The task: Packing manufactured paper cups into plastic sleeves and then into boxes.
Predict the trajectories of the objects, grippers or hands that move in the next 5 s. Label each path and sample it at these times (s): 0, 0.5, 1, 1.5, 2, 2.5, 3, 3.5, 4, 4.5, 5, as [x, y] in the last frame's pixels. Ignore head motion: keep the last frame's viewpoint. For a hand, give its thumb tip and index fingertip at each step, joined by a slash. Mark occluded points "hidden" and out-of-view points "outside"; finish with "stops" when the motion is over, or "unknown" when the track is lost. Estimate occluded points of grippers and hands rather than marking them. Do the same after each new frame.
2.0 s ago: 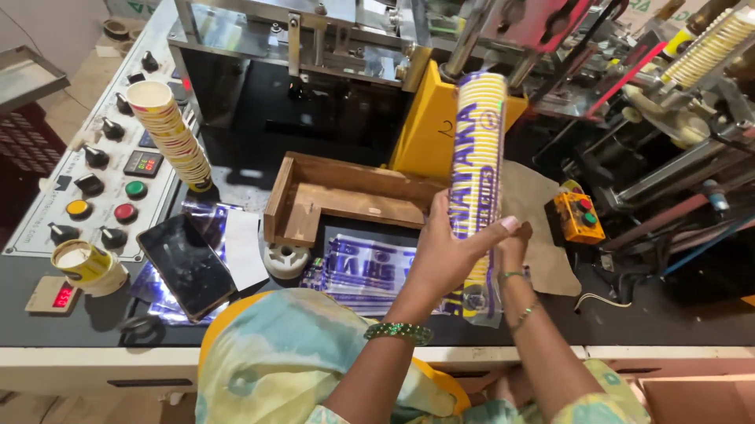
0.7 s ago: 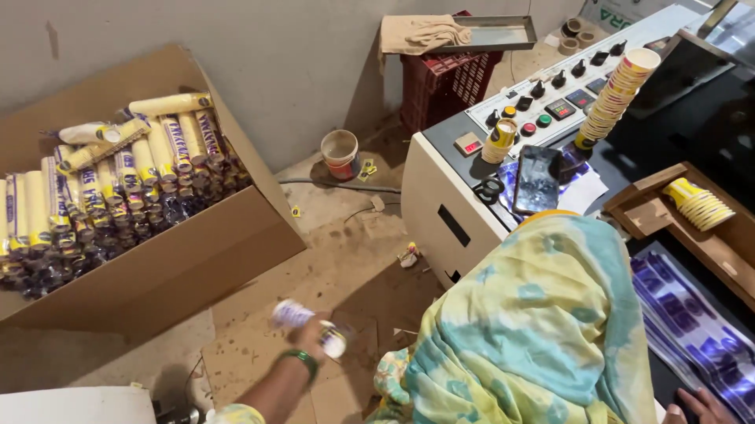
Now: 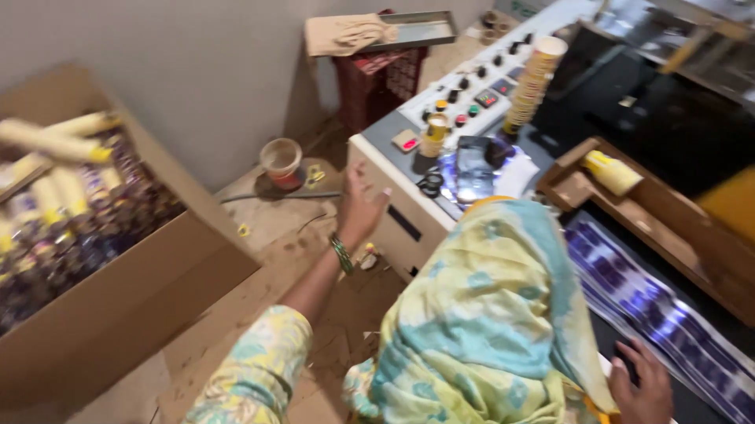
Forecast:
clear plastic sleeve with purple print: [661, 312] [661, 312] [693, 357] [754, 385] outside outside outside outside outside outside outside
left hand: [387, 187]/[361, 155] [734, 292]/[742, 262] [661, 363]/[659, 360] [734, 354]/[721, 340] outside outside outside/[714, 423] [746, 338]/[725, 340] outside/[739, 364] outside outside/[744, 360]
right hand: [617, 363]/[622, 349] [637, 389]/[641, 375] [652, 403]/[658, 390] [673, 406]/[680, 395] [700, 384]/[753, 378] outside outside outside outside outside outside

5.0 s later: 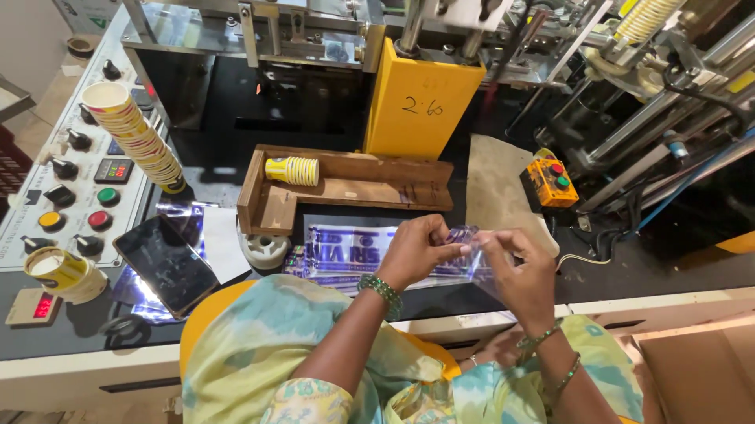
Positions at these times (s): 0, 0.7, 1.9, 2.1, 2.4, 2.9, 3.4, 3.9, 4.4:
clear plastic sleeve with purple print: [486, 269] [480, 277] [503, 288] [507, 289] [512, 292] [488, 265] [479, 257] [463, 295] [437, 268]
left hand: [468, 251]/[438, 248] [472, 250]/[469, 247] [455, 247]/[456, 246] [451, 240]/[447, 243] [451, 238]/[445, 243] [470, 242]/[459, 204] [464, 237]/[475, 204] [482, 237]/[474, 237] [434, 217]/[431, 223]
right hand: [486, 237]/[490, 237] [480, 255]/[475, 255] [467, 260]/[470, 275] [459, 266]/[463, 279] [463, 266]/[468, 274] [494, 246]/[499, 229] [491, 238]/[497, 233] [486, 246]/[485, 248] [446, 284]/[454, 293]

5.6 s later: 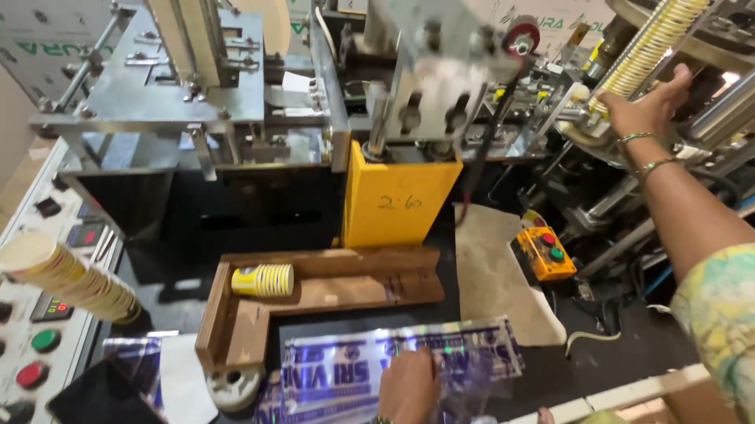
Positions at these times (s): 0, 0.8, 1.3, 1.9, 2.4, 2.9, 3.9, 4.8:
clear plastic sleeve with purple print: [460, 395] [469, 391] [474, 388] [463, 410] [465, 415] [466, 408] outside outside
long stack of yellow paper cups: [643, 59] [552, 176] [500, 243] [352, 267] [338, 269] stops
left hand: [438, 360]/[425, 367] [444, 371]/[428, 377] [445, 367]/[438, 368] [442, 373]/[441, 372] [442, 381]/[439, 376] [445, 372]/[439, 373] [442, 373]/[425, 375] [442, 378]/[425, 379]

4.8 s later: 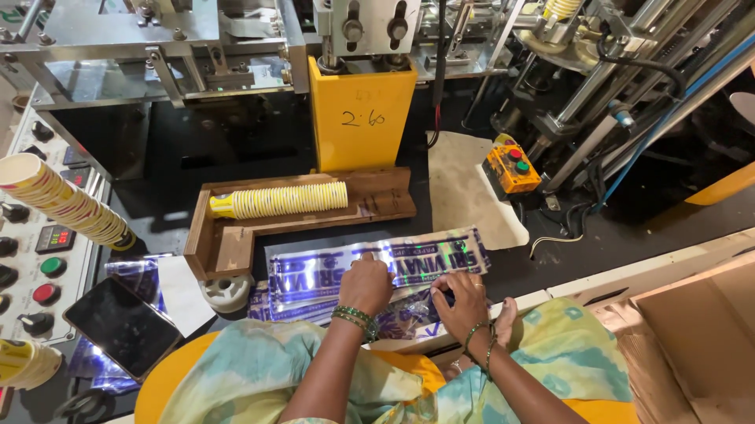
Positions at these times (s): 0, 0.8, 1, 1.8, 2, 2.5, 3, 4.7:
clear plastic sleeve with purple print: [410, 313] [408, 314] [407, 314] [407, 314] [408, 314] [408, 314] [411, 291] [425, 288]
left hand: [392, 277]/[379, 279] [394, 278]/[379, 280] [394, 278]/[378, 280] [394, 278]/[380, 280] [394, 278]/[380, 280] [395, 274]/[381, 276] [391, 228]/[385, 242] [407, 265]/[395, 269]
right hand: [434, 292]/[437, 288] [434, 292]/[437, 288] [434, 292]/[438, 288] [434, 291]/[437, 288] [434, 291]/[437, 287] [434, 292]/[438, 288] [439, 278]/[442, 273] unknown

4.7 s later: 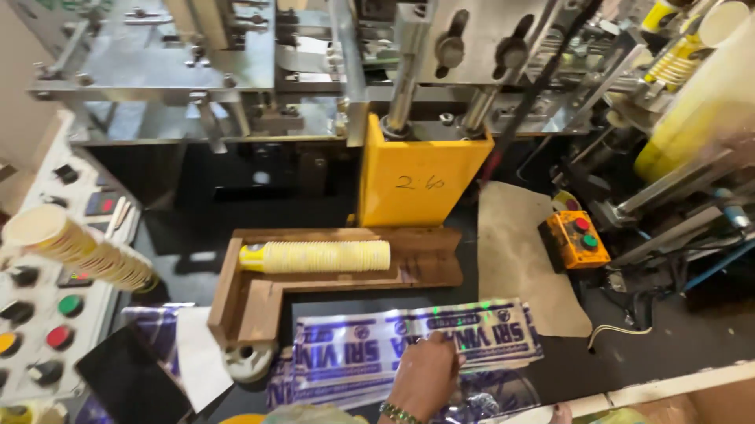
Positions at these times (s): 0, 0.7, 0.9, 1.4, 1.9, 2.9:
clear plastic sleeve with purple print: [484, 395] [461, 398] [460, 405] [460, 407] [463, 404] [465, 400]
small stack of yellow paper cups: hidden [392, 253] [396, 254] [395, 254] [426, 254] [437, 250]
left hand: [463, 361]/[447, 362] [446, 368]/[438, 367] stops

